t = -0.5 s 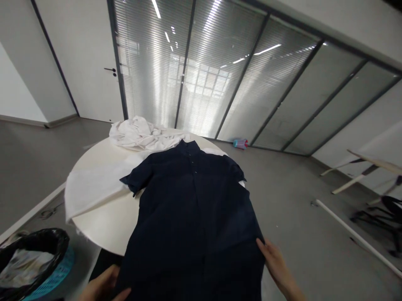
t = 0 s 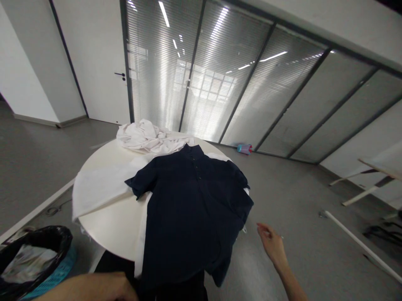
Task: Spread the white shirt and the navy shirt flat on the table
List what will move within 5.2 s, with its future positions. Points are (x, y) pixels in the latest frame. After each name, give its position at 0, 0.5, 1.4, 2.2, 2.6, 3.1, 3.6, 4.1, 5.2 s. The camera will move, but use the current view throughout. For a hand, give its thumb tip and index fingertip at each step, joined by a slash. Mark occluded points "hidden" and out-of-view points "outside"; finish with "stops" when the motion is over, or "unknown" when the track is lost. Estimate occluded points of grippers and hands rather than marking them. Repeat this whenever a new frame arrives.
navy short-sleeved shirt: (190, 213) (192, 205) (191, 199) (189, 195) (188, 197) (191, 198) (191, 204) (190, 204) (194, 194)
left hand: outside (169, 158)/(166, 156) (159, 163)/(159, 159) (151, 155)/(153, 158) (138, 166)/(138, 164) (136, 166)/(135, 164) (182, 153)/(181, 150) (180, 155)/(182, 150) (153, 135)/(150, 134)
right hand: (257, 226)/(256, 225) (206, 153)/(207, 152) (203, 151)/(203, 150) (199, 150)/(201, 150) (198, 151)/(200, 151) (211, 149)/(211, 148) (241, 176)/(243, 182) (244, 173)/(245, 171) (209, 177)/(212, 169)

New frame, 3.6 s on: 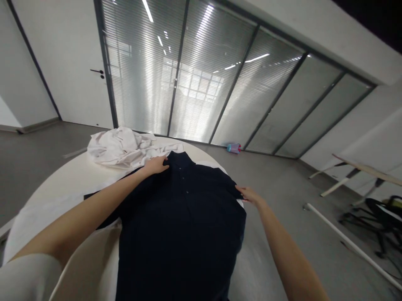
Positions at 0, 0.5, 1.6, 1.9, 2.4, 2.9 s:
navy short-sleeved shirt: (181, 224) (180, 224) (184, 212) stops
crumpled white shirt: (124, 148) (124, 148) (131, 149) (133, 149) (148, 162) (191, 166)
left hand: (168, 166)/(167, 161) (167, 168)/(168, 161) (133, 146)/(129, 145) (133, 139)/(133, 140) (190, 211)/(189, 207) (131, 166)/(132, 151)
right hand: (234, 187)/(236, 192) (237, 182)/(238, 180) (200, 190)/(203, 180) (200, 190)/(203, 181) (189, 197)/(190, 177) (219, 172)/(201, 158)

